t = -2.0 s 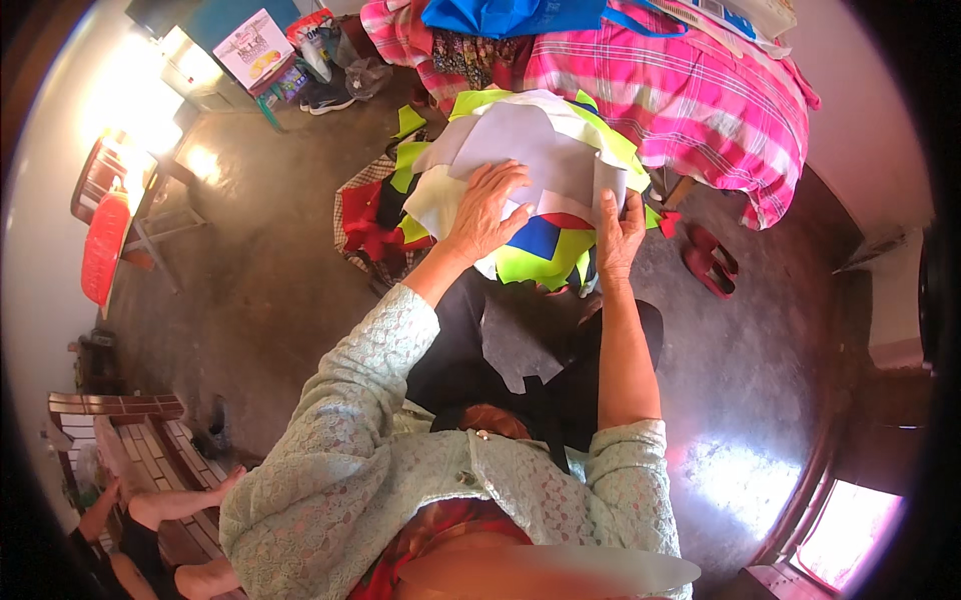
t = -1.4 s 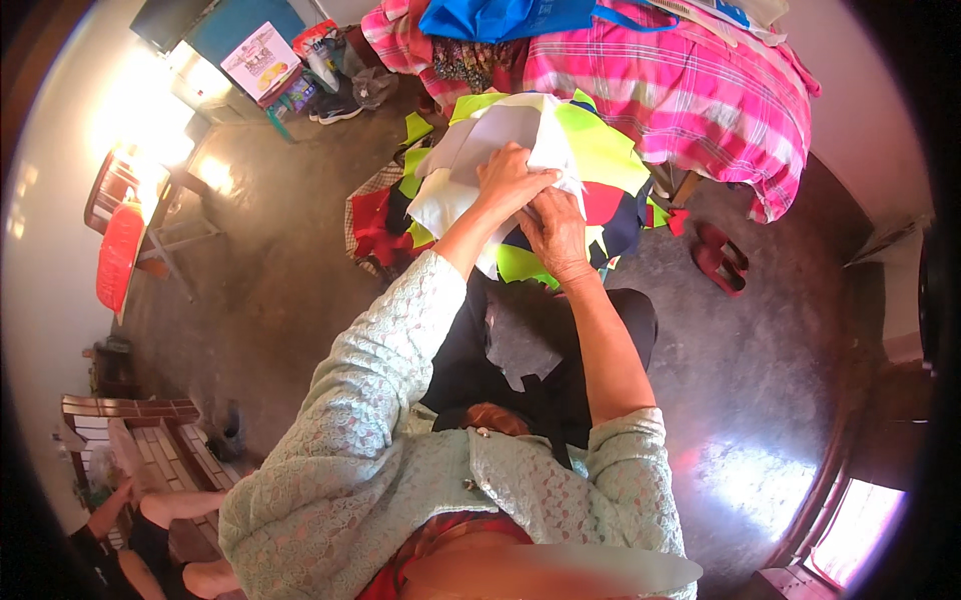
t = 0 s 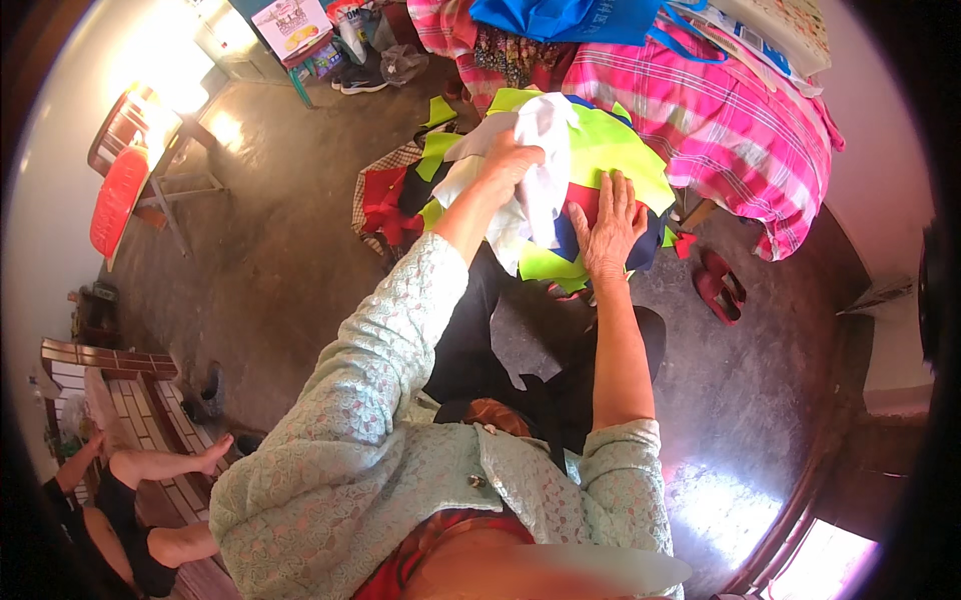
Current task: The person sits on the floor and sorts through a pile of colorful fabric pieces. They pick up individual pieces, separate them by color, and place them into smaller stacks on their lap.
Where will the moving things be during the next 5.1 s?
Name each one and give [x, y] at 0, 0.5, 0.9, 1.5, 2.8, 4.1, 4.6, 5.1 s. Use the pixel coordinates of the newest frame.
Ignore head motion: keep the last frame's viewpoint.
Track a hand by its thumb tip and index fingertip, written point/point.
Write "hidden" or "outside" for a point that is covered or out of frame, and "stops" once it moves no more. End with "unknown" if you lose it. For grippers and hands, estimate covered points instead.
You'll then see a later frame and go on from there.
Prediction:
bunch of white fabric pieces: [521, 162] [486, 154] [372, 182] [320, 246] [420, 178] stops
left hand: [545, 156]/[545, 141] [463, 145]/[465, 137] [314, 161]/[314, 154] [296, 235]/[294, 226] [431, 258]/[434, 252] [530, 221]/[506, 190] [511, 194]/[493, 175] [504, 181]/[490, 171]

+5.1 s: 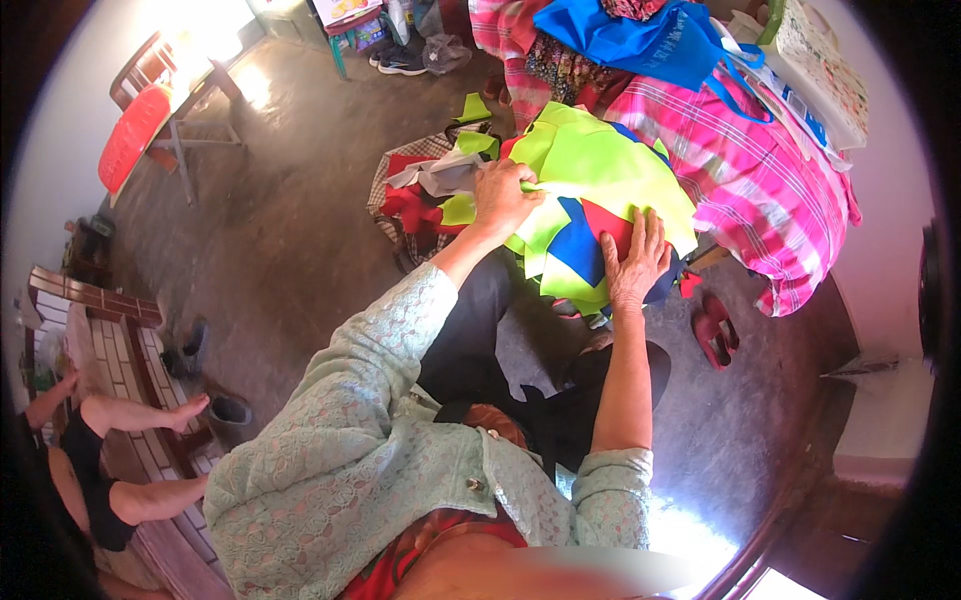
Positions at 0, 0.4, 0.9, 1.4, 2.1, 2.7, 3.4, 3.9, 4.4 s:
neon green fabric piece: [533, 174] [454, 197] [374, 242] [418, 136] [412, 157] stops
left hand: [540, 194]/[529, 181] [438, 184]/[425, 167] [359, 225]/[355, 208] [405, 122]/[400, 104] [455, 205]/[453, 193] [495, 242]/[485, 225] [461, 244]/[458, 242] [464, 245]/[461, 244] [470, 246]/[467, 243]

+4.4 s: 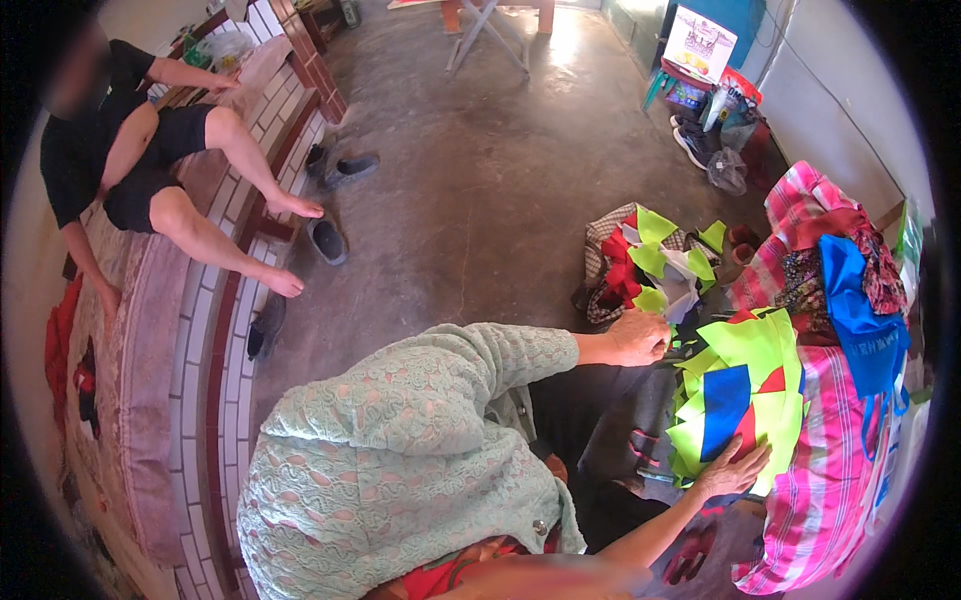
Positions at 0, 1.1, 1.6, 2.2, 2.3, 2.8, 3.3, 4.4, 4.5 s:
left hand: [657, 349]/[657, 344] [658, 346]/[654, 342] [657, 346]/[656, 340] [619, 459]/[624, 464] [574, 487]/[582, 495] [782, 396]/[797, 389] [788, 384]/[788, 377] [776, 373]/[771, 359] [774, 376]/[768, 364]

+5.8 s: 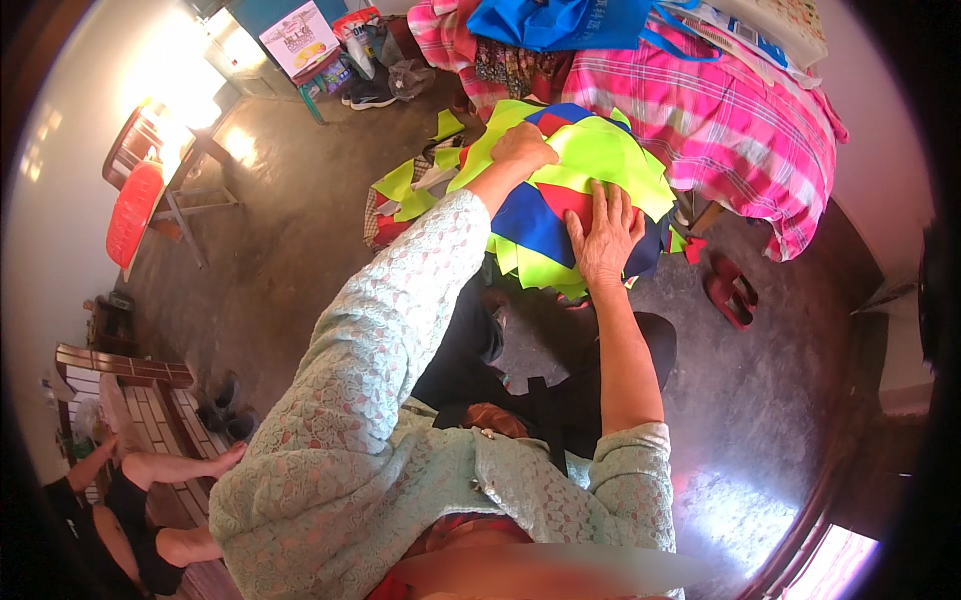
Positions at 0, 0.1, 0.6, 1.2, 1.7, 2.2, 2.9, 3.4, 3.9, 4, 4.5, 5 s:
neon green fabric piece: [604, 157] [605, 159] [585, 134] [392, 183] [368, 221] [402, 213] [420, 215] stops
red oval, blue and green fabric bunch: [550, 210] [550, 210] [550, 210] [550, 210] [550, 210] [550, 210] [550, 210] [580, 176] [587, 170] [587, 171] [579, 179] [575, 169]
left hand: [554, 160]/[533, 153] [557, 163]/[538, 152] [559, 124]/[553, 115] [359, 164]/[355, 155] [366, 208]/[350, 202] [391, 231]/[373, 229] [483, 194]/[474, 171] [560, 204]/[564, 191] [551, 143]/[551, 142] [551, 150]/[550, 148] [557, 210]/[568, 174] [584, 206]/[586, 189]
right hand: [570, 212]/[599, 183] [570, 212]/[599, 184] [572, 212]/[608, 179] [577, 212]/[596, 180] [581, 214]/[598, 183] [580, 217]/[600, 188] [573, 215]/[594, 187] [620, 206]/[632, 184] [619, 213]/[653, 189] [611, 213]/[650, 187] stops

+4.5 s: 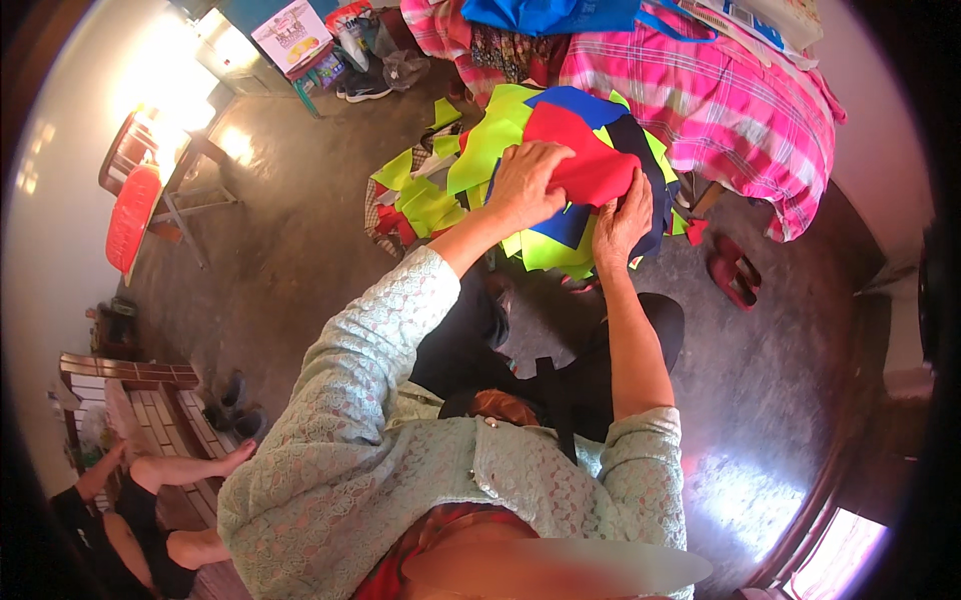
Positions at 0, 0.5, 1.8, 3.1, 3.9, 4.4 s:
red oval, blue and green fabric bunch: [581, 159] [580, 149] [542, 166] [541, 199] [470, 187] [366, 221]
left hand: [559, 191]/[569, 155] [586, 187]/[588, 170] [538, 174]/[533, 163] [528, 189]/[531, 185] [464, 164]/[470, 154] [347, 195]/[345, 189]
right hand: [608, 191]/[640, 169] [610, 192]/[647, 169] [594, 195]/[603, 169] stops

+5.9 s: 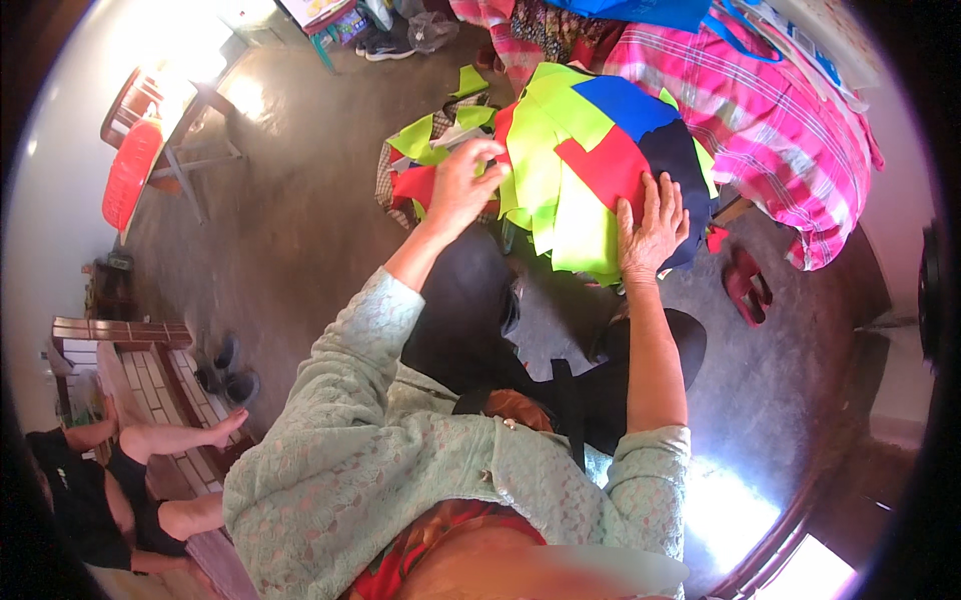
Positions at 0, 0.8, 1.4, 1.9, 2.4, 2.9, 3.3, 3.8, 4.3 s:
blue, red and green fabric bunch: [616, 135] [617, 128] [634, 147] [642, 169] [643, 171] [555, 109] [392, 148] [341, 190] [446, 139]
left hand: [505, 168]/[498, 150] [603, 114]/[595, 106] [612, 142]/[606, 136] [607, 179]/[607, 167] [608, 195]/[615, 178] [521, 74]/[525, 74] [357, 126]/[361, 125] [332, 174]/[333, 179] [458, 166]/[444, 146]

